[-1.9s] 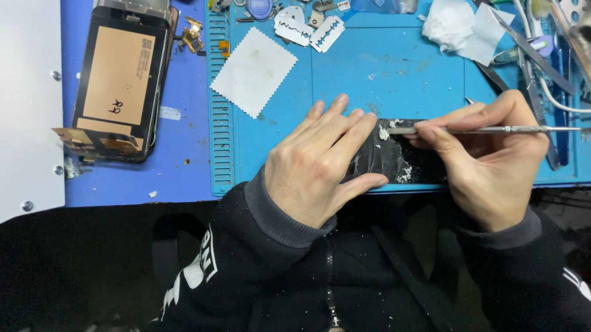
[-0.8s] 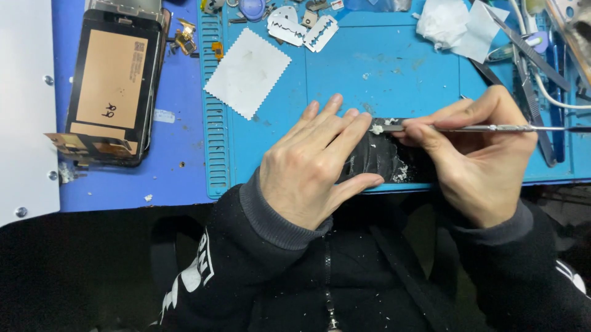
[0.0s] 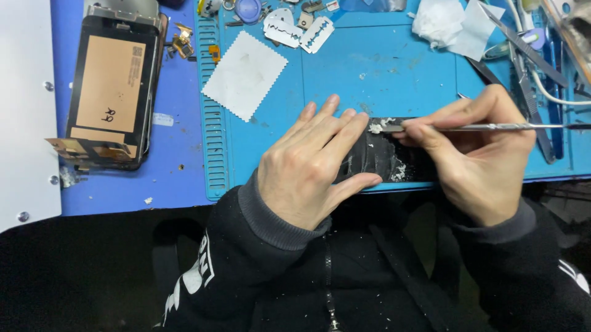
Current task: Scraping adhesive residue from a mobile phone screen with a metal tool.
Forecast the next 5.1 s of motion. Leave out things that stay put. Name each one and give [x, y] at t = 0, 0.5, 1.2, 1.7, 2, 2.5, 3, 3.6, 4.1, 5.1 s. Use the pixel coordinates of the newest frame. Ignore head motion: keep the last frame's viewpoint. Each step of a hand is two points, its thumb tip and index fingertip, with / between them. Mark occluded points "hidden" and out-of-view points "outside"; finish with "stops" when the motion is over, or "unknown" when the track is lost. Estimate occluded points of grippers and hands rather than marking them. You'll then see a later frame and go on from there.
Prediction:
metal scraper tool with flat blade: [482, 127] [494, 127] [480, 127] [479, 125] [481, 125] [484, 125] [481, 122] [487, 120] stops
right hand: [422, 120]/[455, 123] [428, 118]/[463, 124] [419, 120]/[451, 122] [417, 120]/[452, 119] [420, 120]/[453, 119] [423, 119]/[457, 118] stops

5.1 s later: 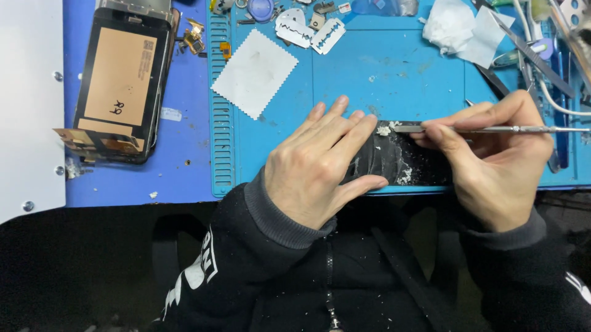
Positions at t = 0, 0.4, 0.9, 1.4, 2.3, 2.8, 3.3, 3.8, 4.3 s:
metal scraper tool with flat blade: [500, 129] [498, 131] [493, 131] [491, 132] [491, 139] [490, 137] [485, 135] [487, 140] [499, 143]
right hand: [435, 122]/[470, 122] [435, 120]/[471, 121] [430, 122]/[462, 123] [431, 124]/[462, 124] [430, 123]/[461, 127] [429, 124]/[461, 129] [425, 127]/[457, 136] [427, 126]/[460, 132] [433, 127]/[463, 136]

